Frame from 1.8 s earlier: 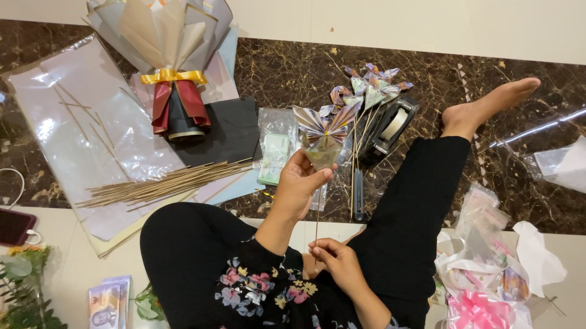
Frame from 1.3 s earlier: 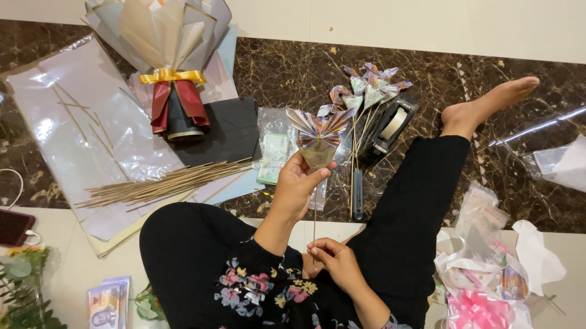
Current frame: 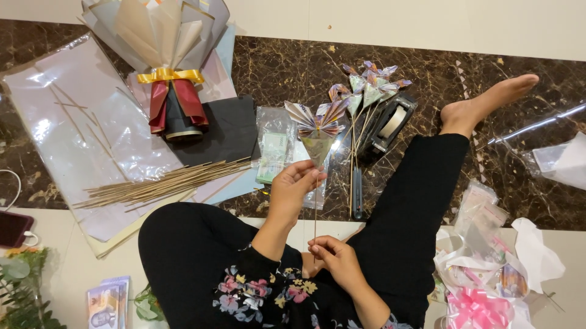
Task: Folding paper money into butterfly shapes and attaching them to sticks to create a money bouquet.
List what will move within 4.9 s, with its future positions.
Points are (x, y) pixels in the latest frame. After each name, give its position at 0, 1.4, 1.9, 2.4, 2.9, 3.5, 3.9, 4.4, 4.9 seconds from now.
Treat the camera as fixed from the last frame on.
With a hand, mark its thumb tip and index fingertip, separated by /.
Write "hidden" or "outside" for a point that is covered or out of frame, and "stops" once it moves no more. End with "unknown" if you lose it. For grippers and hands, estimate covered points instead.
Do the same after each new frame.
folded money butterfly on a stick: (317, 144) (318, 145) (317, 148) (318, 148) (347, 187) (345, 178) (334, 172) (333, 173) (322, 170)
left hand: (315, 174)/(315, 163) (316, 174)/(319, 170) (317, 182)/(318, 173) (318, 183)/(318, 175) (338, 213)/(336, 202) (335, 212)/(338, 205) (327, 204)/(326, 198) (327, 205)/(326, 199) (320, 200)/(318, 194)
right hand: (315, 249)/(310, 246) (316, 248)/(310, 246) (315, 248)/(310, 246) (314, 251)/(309, 246) (387, 190)/(415, 154) (358, 167)/(364, 163) (370, 155)/(376, 134) (358, 162)/(371, 145) (383, 163)/(387, 156)

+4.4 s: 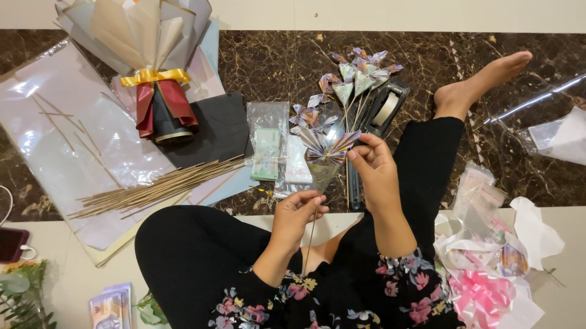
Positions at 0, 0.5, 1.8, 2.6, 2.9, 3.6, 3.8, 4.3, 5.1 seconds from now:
folded money butterfly on a stick: (323, 165) (311, 163) (305, 159) (306, 159) (305, 158) (299, 152) (298, 151) (302, 148) (305, 149)
piece of clear tape: hidden hidden hidden (373, 140) (372, 140) (340, 167) (333, 170) (311, 182) (306, 181)
left hand: (319, 199)/(318, 192) (311, 195)/(309, 188) (305, 192)/(304, 185) (306, 192)/(305, 185) (305, 191)/(304, 184) (298, 187)/(297, 178) (297, 187)/(296, 178) (302, 188)/(301, 179) (303, 188)/(302, 179)
right hand: (347, 153)/(360, 135) (375, 151)/(379, 143) (371, 142)/(375, 145) (370, 144)/(372, 148) (371, 142)/(374, 148) (341, 167)/(340, 162) (336, 171)/(333, 167) (317, 183)/(319, 172) (309, 181)/(313, 174)

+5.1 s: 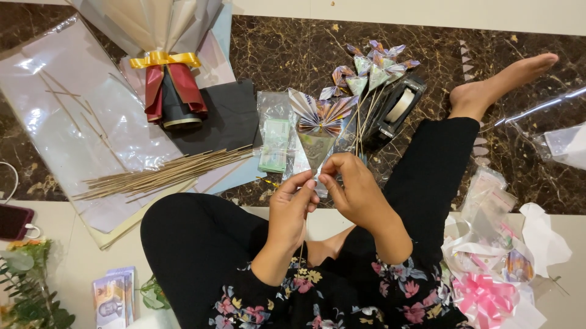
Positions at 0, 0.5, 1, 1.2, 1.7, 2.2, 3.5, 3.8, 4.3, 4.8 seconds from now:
folded money butterfly on a stick: (316, 143) (321, 144) (324, 144) (325, 144) (329, 141) (327, 142) (331, 141) (333, 141) (327, 141) (328, 139)

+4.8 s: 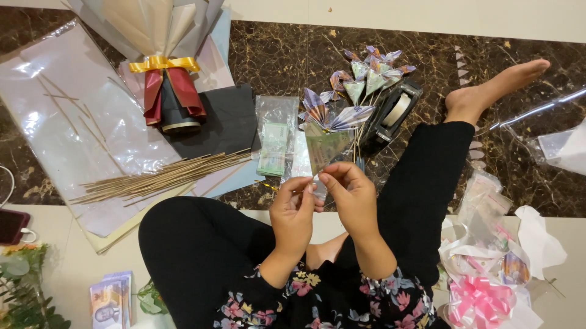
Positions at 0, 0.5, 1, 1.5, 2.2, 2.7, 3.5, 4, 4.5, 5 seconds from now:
folded money butterfly on a stick: (326, 143) (328, 142) (323, 142) (322, 142) (331, 150) (336, 149) (342, 148) (344, 141) (345, 144) (326, 145)
left hand: (311, 187)/(311, 177) (313, 190)/(314, 178) (311, 188)/(313, 179) (315, 187)/(315, 179) (315, 189)/(318, 179) (317, 191)/(324, 183) (324, 194)/(320, 189) (323, 195)/(323, 190) stops
right hand: (321, 177)/(326, 170) (321, 177)/(325, 170) (320, 177)/(328, 174) (320, 175)/(331, 172) (323, 179)/(343, 166) (328, 178)/(342, 166) (323, 180)/(325, 183) (332, 176)/(331, 176) (331, 175)/(332, 178) (329, 183)/(321, 173)

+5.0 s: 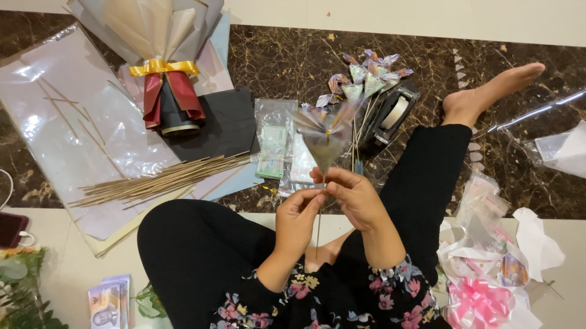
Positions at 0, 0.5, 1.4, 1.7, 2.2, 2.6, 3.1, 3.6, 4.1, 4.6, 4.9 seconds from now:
folded money butterfly on a stick: (325, 146) (346, 160) (328, 169) (325, 171) (315, 167) (302, 152) (304, 147) (297, 155) (289, 137) (331, 100) (378, 80)
left hand: (325, 198)/(325, 191) (327, 204)/(329, 198) (330, 190)/(333, 176) (334, 194)/(337, 185) (325, 189)/(326, 185) (314, 178)/(306, 169) (307, 177)/(310, 171) (308, 155)/(314, 142) (299, 130)/(305, 108) (285, 129)/(270, 103) (308, 198)/(295, 190)
right hand: (328, 184)/(320, 174) (352, 151)/(354, 130) (330, 160)/(340, 145) (331, 158)/(342, 138) (352, 156)/(350, 138) (309, 224)/(309, 205) (313, 228)/(307, 220) (311, 236)/(306, 228) (312, 258)/(307, 254) (323, 239)/(319, 242) (342, 181)/(341, 178)

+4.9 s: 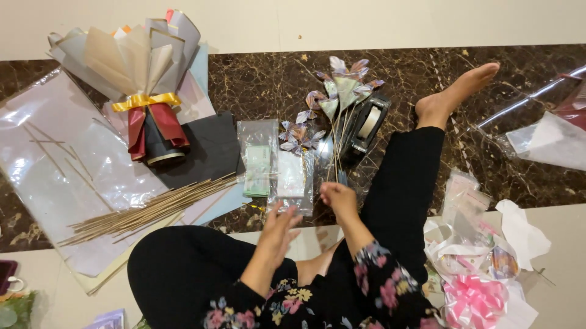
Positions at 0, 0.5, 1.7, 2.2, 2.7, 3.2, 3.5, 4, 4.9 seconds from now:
folded money butterfly on a stick: hidden hidden (335, 77) (292, 119) (289, 128) (286, 122) (289, 121) (292, 122) (280, 123)
left hand: (289, 207)/(279, 201) (289, 213)/(279, 211) (292, 205)/(284, 196) (307, 154)/(301, 134) (293, 154)/(298, 148) (296, 158)/(296, 141) (288, 158)/(295, 154) (292, 160)/(298, 156) (285, 160)/(288, 157)
right hand: (325, 188)/(323, 186) (331, 176)/(331, 174) (317, 183)/(317, 178) (301, 231)/(297, 228) (298, 237)/(296, 234) stops

